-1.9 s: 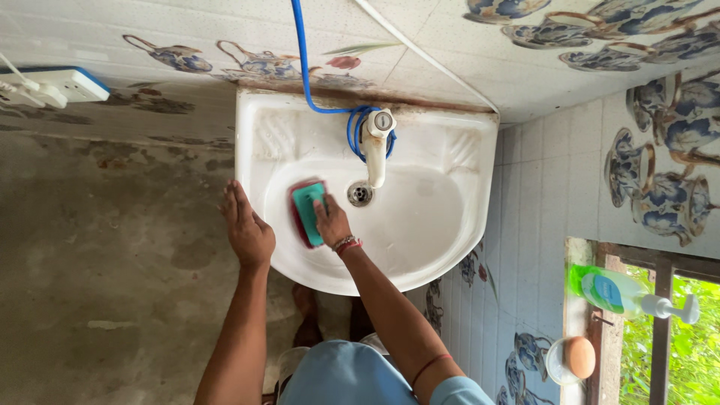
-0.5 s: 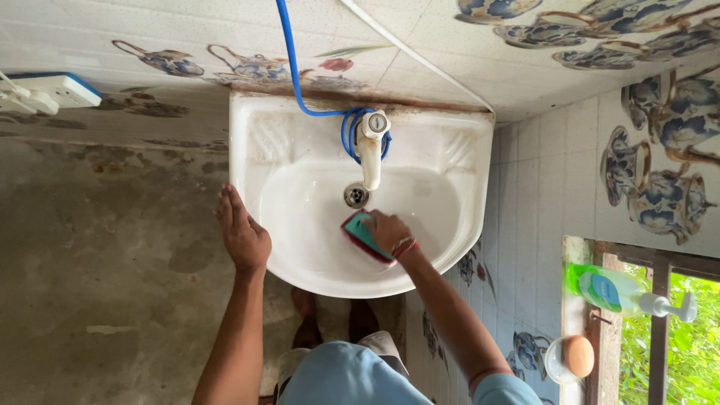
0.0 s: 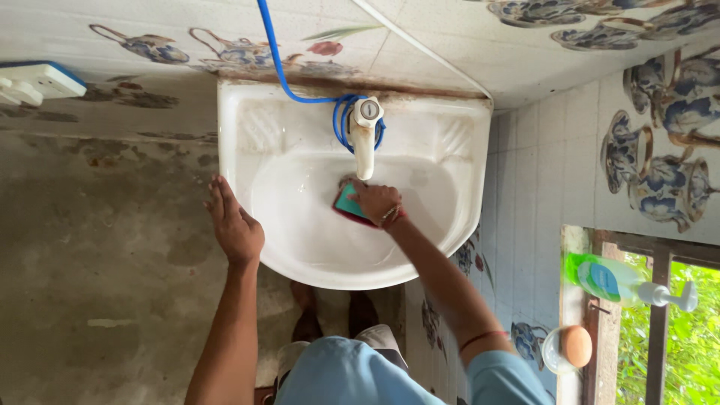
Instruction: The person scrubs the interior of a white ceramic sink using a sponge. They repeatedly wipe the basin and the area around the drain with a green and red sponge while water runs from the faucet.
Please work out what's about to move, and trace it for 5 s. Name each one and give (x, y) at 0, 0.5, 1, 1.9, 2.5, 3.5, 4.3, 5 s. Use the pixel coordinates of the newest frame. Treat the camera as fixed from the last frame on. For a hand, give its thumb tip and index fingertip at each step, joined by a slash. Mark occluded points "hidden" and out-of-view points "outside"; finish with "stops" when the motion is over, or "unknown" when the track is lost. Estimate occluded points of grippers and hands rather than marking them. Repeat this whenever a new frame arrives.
green and red scrubbing sponge: (360, 205) (358, 205) (342, 208) (358, 199) (300, 231) (339, 210) (382, 174) (320, 165)
right hand: (350, 197)/(356, 187) (348, 190)/(352, 184) (336, 196)/(348, 186) (369, 184)/(355, 186) (298, 214)/(305, 207) (325, 209)/(333, 210) (363, 189)/(368, 180) (308, 186)/(312, 173)

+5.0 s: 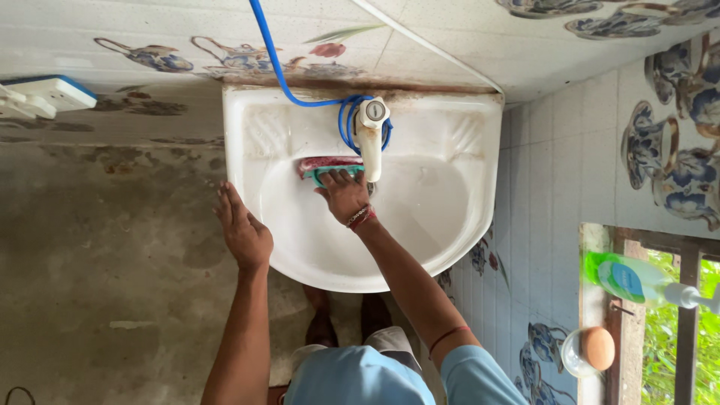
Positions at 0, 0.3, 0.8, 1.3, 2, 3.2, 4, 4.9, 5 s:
green and red scrubbing sponge: (331, 170) (384, 172) (368, 167) (363, 165) (458, 150) (464, 183) (460, 171) (462, 153) (465, 162)
right hand: (318, 191)/(323, 178) (364, 188)/(368, 178) (347, 186)/(352, 172) (344, 189)/(347, 178) (450, 142)/(459, 137) (466, 158)/(472, 153) (466, 151)/(473, 145) (468, 128)/(474, 123) (469, 137)/(476, 131)

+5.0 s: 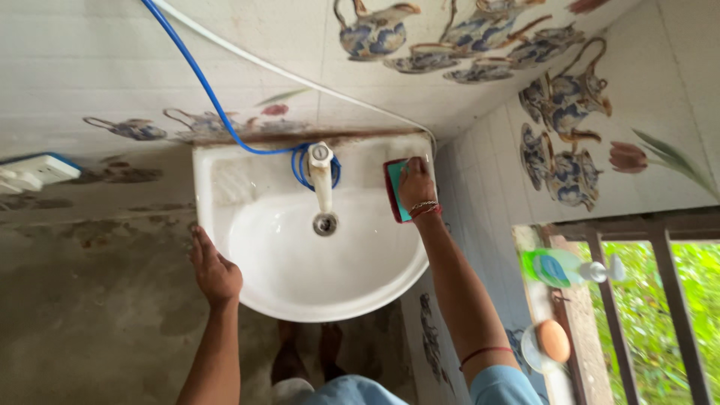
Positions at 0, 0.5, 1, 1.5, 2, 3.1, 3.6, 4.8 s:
green and red scrubbing sponge: (405, 189) (401, 179) (401, 183) (400, 169) (400, 200) (422, 221) (411, 171) (278, 265)
right hand: (404, 168)/(410, 162) (399, 158)/(410, 145) (402, 170)/(405, 156) (399, 148)/(404, 135) (398, 187)/(401, 168) (406, 219)/(411, 206) (400, 164)/(401, 153) (276, 249)/(280, 239)

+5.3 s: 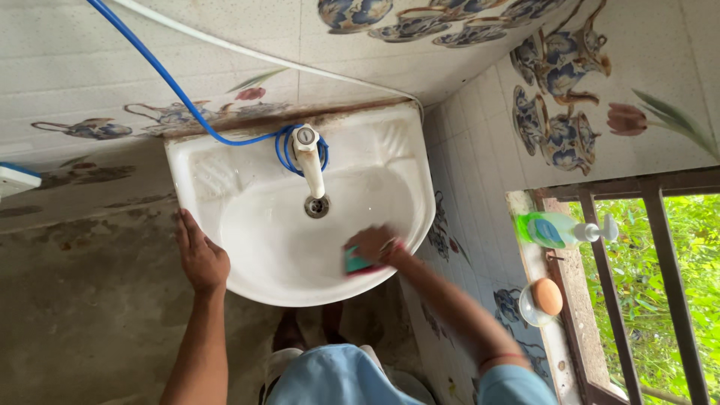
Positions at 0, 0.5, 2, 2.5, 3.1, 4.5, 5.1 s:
green and red scrubbing sponge: (368, 258) (298, 252) (272, 231) (311, 271) (306, 260) (242, 252) (227, 196)
left hand: (204, 237)/(184, 211) (207, 236)/(188, 212) (205, 237)/(187, 211) (206, 236)/(188, 210) (208, 234)/(188, 210) (205, 246)/(177, 216) (200, 249)/(169, 220)
right hand: (351, 256)/(346, 249) (291, 250)/(286, 237) (273, 218)/(280, 209) (299, 262)/(292, 253) (298, 251)/(294, 240) (242, 242)/(240, 225) (215, 197)/(215, 171)

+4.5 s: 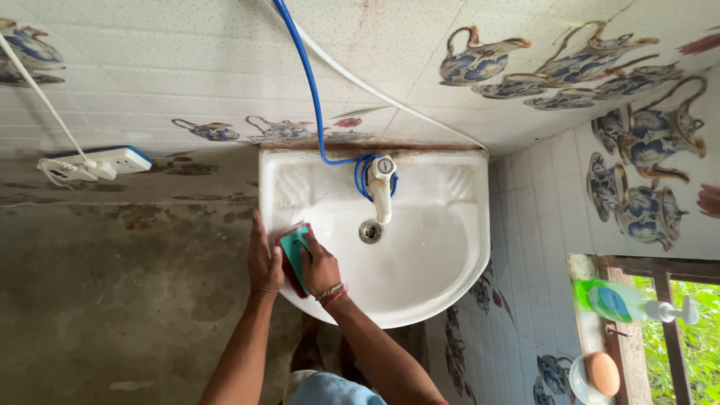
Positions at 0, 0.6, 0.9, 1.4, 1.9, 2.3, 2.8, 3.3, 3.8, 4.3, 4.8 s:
green and red scrubbing sponge: (300, 258) (295, 203) (301, 221) (337, 200) (316, 192) (301, 212) (343, 219) (338, 205) (316, 191) (316, 216) (320, 223)
right hand: (302, 248)/(303, 232) (284, 202)/(290, 179) (286, 220)/(292, 197) (331, 191)/(340, 174) (307, 187)/(313, 168) (290, 207)/(296, 186) (335, 210)/(342, 194) (330, 194)/(338, 176) (307, 183)/(310, 166) (307, 209)/(309, 195) (311, 218)/(314, 198)

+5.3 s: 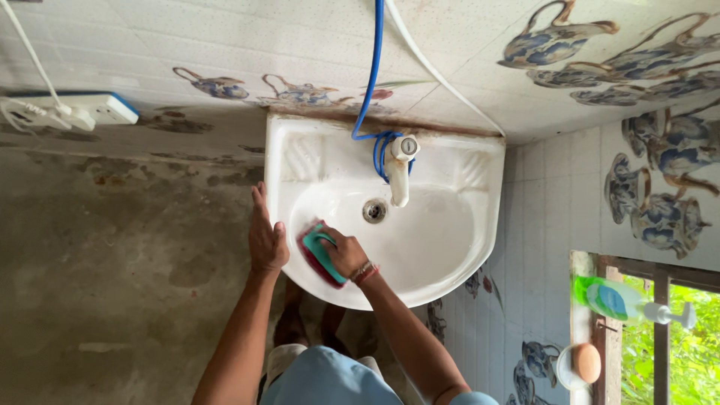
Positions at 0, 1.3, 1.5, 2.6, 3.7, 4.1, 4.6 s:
green and red scrubbing sponge: (324, 253) (312, 238) (344, 232) (321, 251) (381, 282) (388, 262) (327, 246)
right hand: (322, 240)/(320, 226) (317, 228)/(314, 216) (340, 225)/(340, 212) (320, 236)/(316, 224) (369, 270)/(363, 265) (375, 250)/(372, 240) (327, 236)/(324, 226)

